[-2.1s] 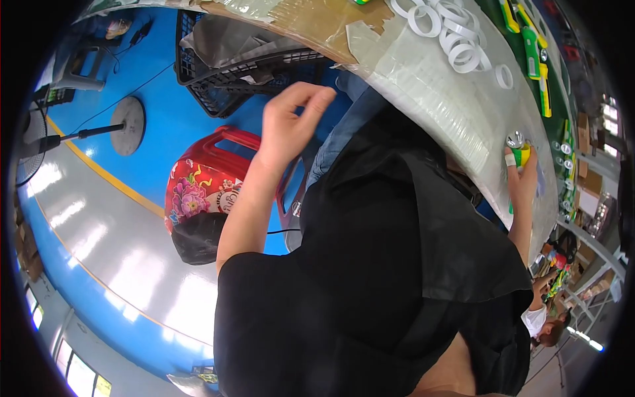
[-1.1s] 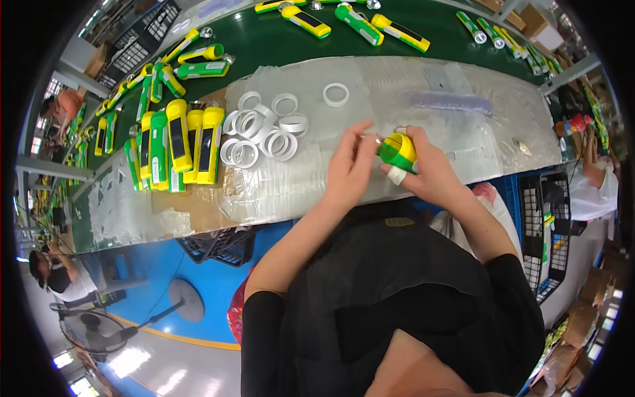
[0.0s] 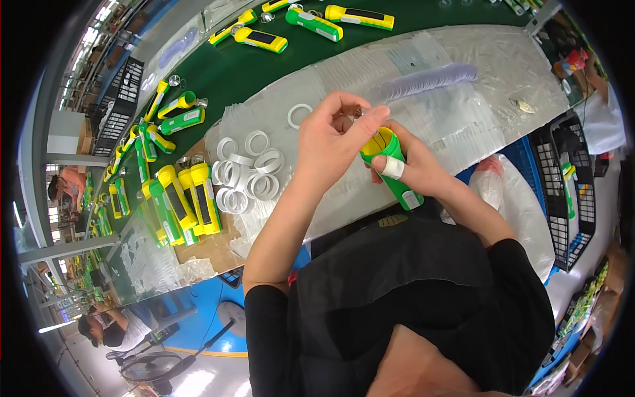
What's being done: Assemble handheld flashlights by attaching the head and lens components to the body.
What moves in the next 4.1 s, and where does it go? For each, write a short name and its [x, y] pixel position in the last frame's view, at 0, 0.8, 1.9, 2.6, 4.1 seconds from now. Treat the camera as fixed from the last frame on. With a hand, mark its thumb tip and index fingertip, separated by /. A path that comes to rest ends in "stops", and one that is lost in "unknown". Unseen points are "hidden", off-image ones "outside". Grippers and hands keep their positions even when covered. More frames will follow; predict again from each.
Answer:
left hand: [382, 111]/[366, 111] [358, 109]/[357, 103] [369, 148]/[372, 117] [369, 135]/[375, 118] [374, 147]/[382, 118]
right hand: [372, 158]/[367, 136] [360, 168]/[366, 133] [367, 166]/[372, 136] [378, 162]/[362, 130] [382, 150]/[366, 129]

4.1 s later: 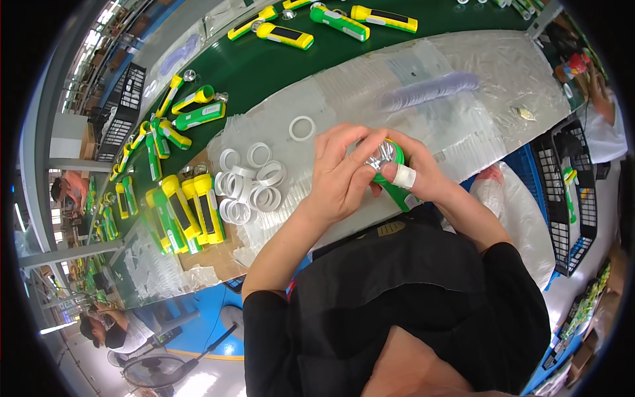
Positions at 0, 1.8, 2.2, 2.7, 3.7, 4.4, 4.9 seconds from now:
green and yellow flashlight: [393, 174] [378, 134] [383, 128] [381, 125] [360, 146] [245, 54] [245, 54]
white plastic ring: [302, 128] [383, 105] [388, 112] [384, 99] [331, 127] [241, 71] [241, 71]
yellow and green flashlight: [384, 18] [384, 18] [384, 18] [384, 18] [384, 18] [394, 12] [347, 1]
yellow and green flashlight: [285, 36] [285, 36] [285, 36] [285, 36] [285, 36] [285, 36] [287, 4]
left hand: [373, 165]/[381, 136] [393, 144]/[387, 111] [393, 139]/[386, 113] [393, 128]/[387, 101] [361, 121]/[348, 115] [301, 47]/[287, 35] [301, 18]/[273, 8]
right hand: [380, 168]/[365, 145] [398, 127]/[385, 95] [416, 114]/[388, 98] [388, 115]/[397, 88] [347, 178]/[346, 156] [416, 36]/[413, 16] [370, 33]/[377, 20]

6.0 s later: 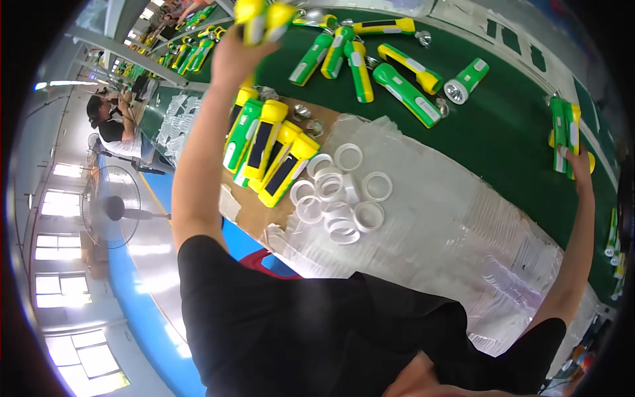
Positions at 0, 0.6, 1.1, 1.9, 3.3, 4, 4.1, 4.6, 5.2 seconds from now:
yellow and green flashlight: [573, 137] [345, 78] [221, 115] [175, 89] hidden hidden hidden hidden hidden
green and yellow flashlight: [560, 134] [304, 78] [204, 104] [208, 68] hidden hidden hidden hidden hidden
yellow and green flashlight: [250, 22] [230, 109] [200, 121] hidden hidden hidden hidden hidden hidden
yellow and green flashlight: [276, 22] [216, 107] [188, 119] hidden hidden hidden hidden hidden hidden
yellow and green flashlight: [571, 124] [373, 40] [241, 60] [250, 64] hidden hidden hidden hidden hidden
green and yellow flashlight: [407, 95] [407, 95] [407, 95] [407, 95] [434, 101] [406, 74] [416, 70] [407, 69] [281, 77]
green and yellow flashlight: [359, 71] [359, 71] [359, 71] [359, 71] [359, 71] [389, 80] [392, 67] [377, 61] [239, 77]
green and yellow flashlight: [311, 59] [311, 59] [311, 59] [311, 59] [311, 59] [339, 62] [336, 54] [341, 36] [203, 98]
green and yellow flashlight: [336, 53] [336, 53] [336, 53] [336, 53] [336, 53] [336, 53] [336, 53] [342, 45] [213, 109]
left hand: [281, 48]/[253, 29] [231, 90]/[223, 88] [244, 66]/[274, 63] [208, 78]/[214, 71] [280, 51]/[276, 44] [350, 68]/[343, 35] [344, 61]/[335, 32] [359, 42]/[327, 13] [215, 97]/[200, 84]
right hand: [563, 147]/[567, 138] [390, 97]/[390, 54] [265, 110]/[260, 71] [236, 87]/[253, 77] [435, 115]/[446, 97] [389, 80]/[412, 69] [389, 71]/[410, 66] [389, 56]/[398, 57] [252, 70]/[261, 69]

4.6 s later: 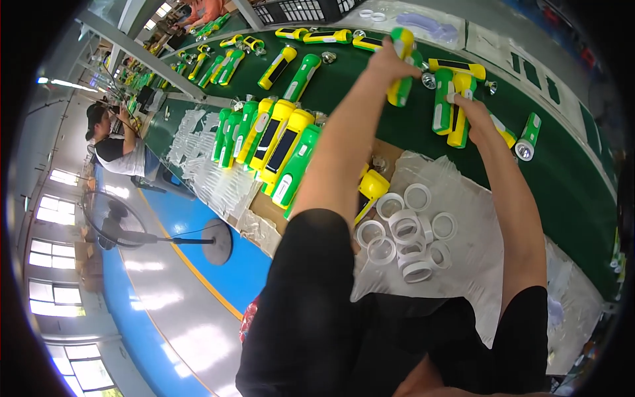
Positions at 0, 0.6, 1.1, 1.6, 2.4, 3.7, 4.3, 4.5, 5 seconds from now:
green and yellow flashlight: [460, 109] [344, 107] [325, 110] [318, 105] [268, 129] hidden hidden hidden hidden
green and yellow flashlight: [443, 101] [312, 102] [267, 95] [240, 125] [240, 125] hidden hidden hidden hidden
green and yellow flashlight: [400, 67] [228, 118] [222, 126] [222, 126] hidden hidden hidden hidden hidden
green and yellow flashlight: [407, 79] [243, 131] [229, 137] hidden hidden hidden hidden hidden hidden
yellow and green flashlight: [502, 131] [502, 131] [502, 131] [502, 131] [472, 130] [514, 199] [495, 322] [487, 356] [502, 352]
left hand: [414, 75]/[377, 38] [245, 118]/[224, 101] [281, 85]/[272, 76] [292, 104]/[276, 81] [267, 101]/[258, 89] [277, 102]/[272, 83] [513, 284]/[521, 277] [502, 327]/[507, 323] [524, 295]/[535, 276]
right hand: [445, 94]/[447, 94] [322, 94]/[324, 93] [303, 104]/[306, 95] [319, 83]/[310, 87] [485, 146]/[483, 120] [512, 170]/[507, 168] [479, 323]/[503, 293] [483, 329]/[489, 302] [514, 342]/[517, 317]

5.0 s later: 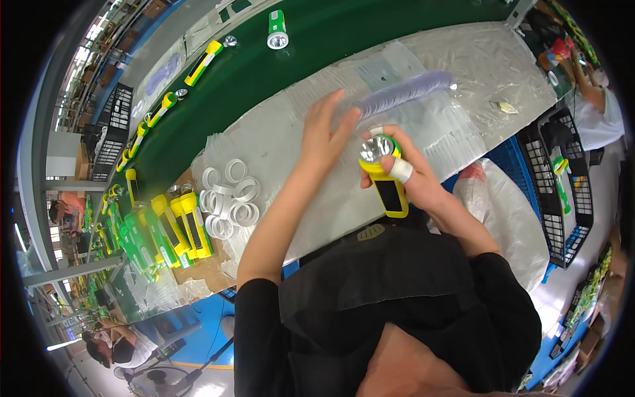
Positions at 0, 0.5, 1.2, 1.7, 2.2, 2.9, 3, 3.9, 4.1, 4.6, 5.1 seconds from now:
yellow and green flashlight: [386, 177] [377, 182] [321, 213] [305, 206] [301, 147] [306, 149] [311, 145] [328, 140] stops
white plastic ring: [235, 171] [235, 171] [235, 171] [235, 171] [230, 140] [286, 129] [301, 120] [320, 106] [319, 111] [311, 106] [310, 110]
clear plastic lens: hidden [359, 149] [312, 185] [295, 179] [291, 128] [290, 127] [305, 118] hidden hidden hidden hidden
left hand: [352, 117]/[347, 96] [348, 154]/[349, 123] [298, 196]/[312, 170] [276, 187]/[289, 160] [248, 151]/[240, 130] [305, 153]/[294, 125] [317, 151]/[305, 122] [341, 130]/[324, 106] [340, 131]/[323, 107] [335, 128]/[316, 107] [335, 128]/[315, 107]
right hand: [379, 156]/[365, 137] [368, 162]/[351, 146] [308, 192]/[294, 177] [288, 186]/[278, 171] [286, 141]/[279, 120] [312, 132]/[294, 94] [324, 137]/[307, 103] [327, 116]/[339, 84] [327, 124]/[335, 89] [328, 113]/[338, 78] [311, 121]/[321, 85]

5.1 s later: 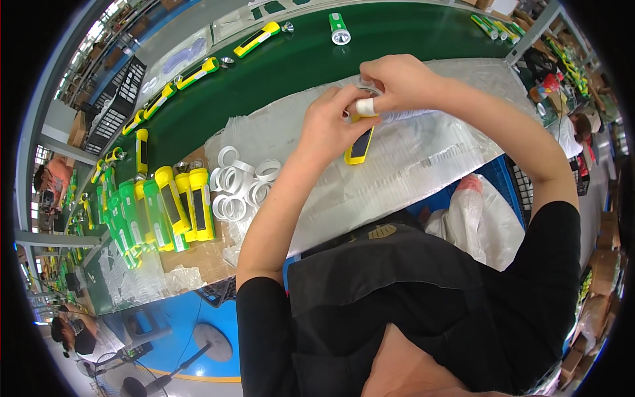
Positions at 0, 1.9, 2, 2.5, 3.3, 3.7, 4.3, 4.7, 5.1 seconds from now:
yellow and green flashlight: [361, 133] [384, 25] stops
yellow and green flashlight: [256, 40] [366, 144] [368, 172] [406, 179] [384, 169] [340, 183] [345, 131] [343, 128] [348, 133]
white plastic ring: [365, 97] [397, 32] stops
white plastic ring: hidden [266, 170] [266, 170] [266, 170] [266, 170] [266, 170] [307, 147] [300, 126] [328, 110]
left hand: [377, 120]/[364, 98] [334, 106]/[339, 98] [347, 134]/[357, 133] [397, 163]/[400, 140] [353, 158]/[366, 132] [323, 163]/[332, 140] [309, 141]/[313, 134] [310, 149]/[304, 138] [337, 136]/[331, 113]
right hand: [361, 108]/[370, 83] [360, 163]/[336, 144] [352, 180]/[336, 163] [376, 166]/[363, 150] [364, 154]/[349, 146] [331, 155]/[316, 145] [344, 116]/[335, 102] [334, 118]/[327, 104] [335, 121]/[328, 100]

